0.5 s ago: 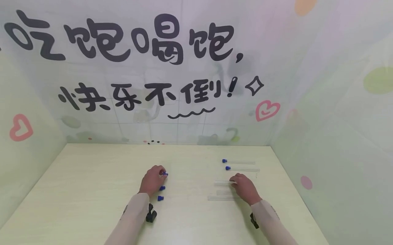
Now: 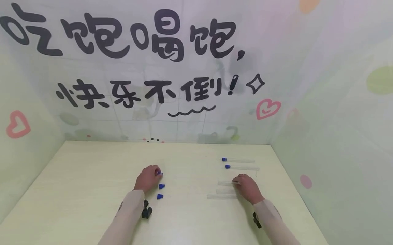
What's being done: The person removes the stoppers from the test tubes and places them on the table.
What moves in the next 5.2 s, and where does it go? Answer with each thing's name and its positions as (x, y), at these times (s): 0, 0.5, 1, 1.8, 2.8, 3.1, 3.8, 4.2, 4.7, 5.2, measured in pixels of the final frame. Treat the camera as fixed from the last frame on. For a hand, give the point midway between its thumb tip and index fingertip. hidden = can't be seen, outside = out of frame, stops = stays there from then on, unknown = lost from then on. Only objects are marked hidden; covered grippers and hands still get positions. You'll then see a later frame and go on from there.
blue stopper: (228, 167) (228, 167) (228, 167) (228, 167) (228, 167) (228, 167) (226, 170) (222, 170) (216, 170) (211, 173)
clear test tube: (245, 168) (245, 168) (245, 168) (245, 168) (245, 168) (245, 168) (242, 171) (239, 170) (233, 170) (229, 173)
left hand: (156, 175) (156, 176) (154, 170) (170, 162) (211, 167) (217, 169) (214, 169) (212, 169) (210, 169) (207, 173)
right hand: (228, 184) (227, 184) (229, 179) (230, 174) (235, 166) (235, 167) (234, 170) (231, 171) (224, 170) (221, 171)

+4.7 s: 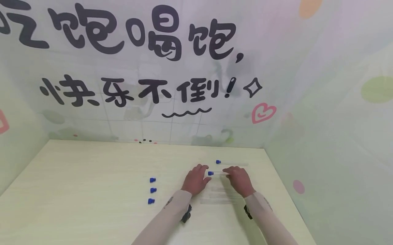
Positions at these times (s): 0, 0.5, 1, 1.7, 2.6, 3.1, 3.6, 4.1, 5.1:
blue stopper: (211, 174) (206, 176) (204, 176) (202, 175) (199, 174) (186, 170) (168, 167) (157, 167) (154, 170)
clear test tube: (228, 174) (224, 176) (221, 177) (220, 176) (219, 176) (221, 175) (224, 177) (227, 179) (228, 181)
left hand: (204, 173) (201, 177) (198, 178) (195, 175) (195, 175) (182, 170) (164, 167) (153, 167) (150, 170)
right hand: (219, 173) (215, 174) (214, 177) (213, 176) (212, 176) (215, 176) (218, 177) (221, 179) (222, 181)

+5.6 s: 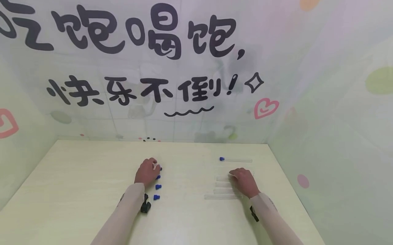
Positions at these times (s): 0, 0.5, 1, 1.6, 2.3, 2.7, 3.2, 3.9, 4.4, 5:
blue stopper: (222, 159) (222, 159) (222, 159) (222, 159) (222, 159) (222, 159) (221, 164) (210, 168) (203, 171) (198, 172)
clear test tube: (238, 160) (238, 160) (238, 160) (238, 160) (238, 160) (238, 160) (236, 166) (228, 169) (221, 172) (217, 176)
left hand: (152, 165) (155, 159) (165, 157) (186, 157) (200, 162) (200, 164) (200, 166) (199, 167) (199, 170) (195, 173)
right hand: (225, 175) (227, 172) (230, 169) (233, 167) (232, 163) (232, 164) (232, 168) (222, 170) (216, 172) (212, 175)

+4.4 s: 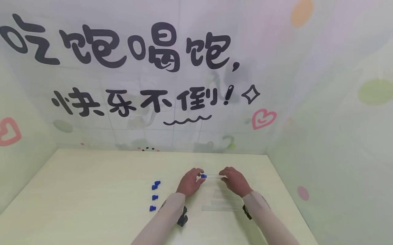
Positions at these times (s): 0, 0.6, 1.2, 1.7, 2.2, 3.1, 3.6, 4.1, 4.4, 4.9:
blue stopper: (203, 176) (199, 177) (200, 178) (197, 176) (196, 176) (197, 177) (195, 175) (192, 176) (184, 173) (167, 171)
left hand: (199, 176) (195, 179) (193, 179) (189, 175) (188, 176) (193, 177) (193, 177) (189, 176) (180, 173) (164, 171)

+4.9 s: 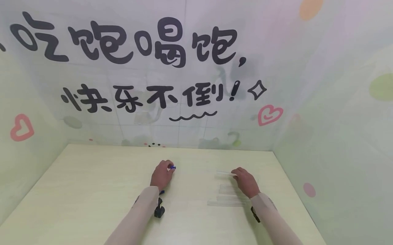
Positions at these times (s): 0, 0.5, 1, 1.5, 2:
blue stopper: (173, 167) (162, 167) (162, 169) stops
left hand: (169, 168) (158, 168) (158, 170) (158, 170) (156, 168)

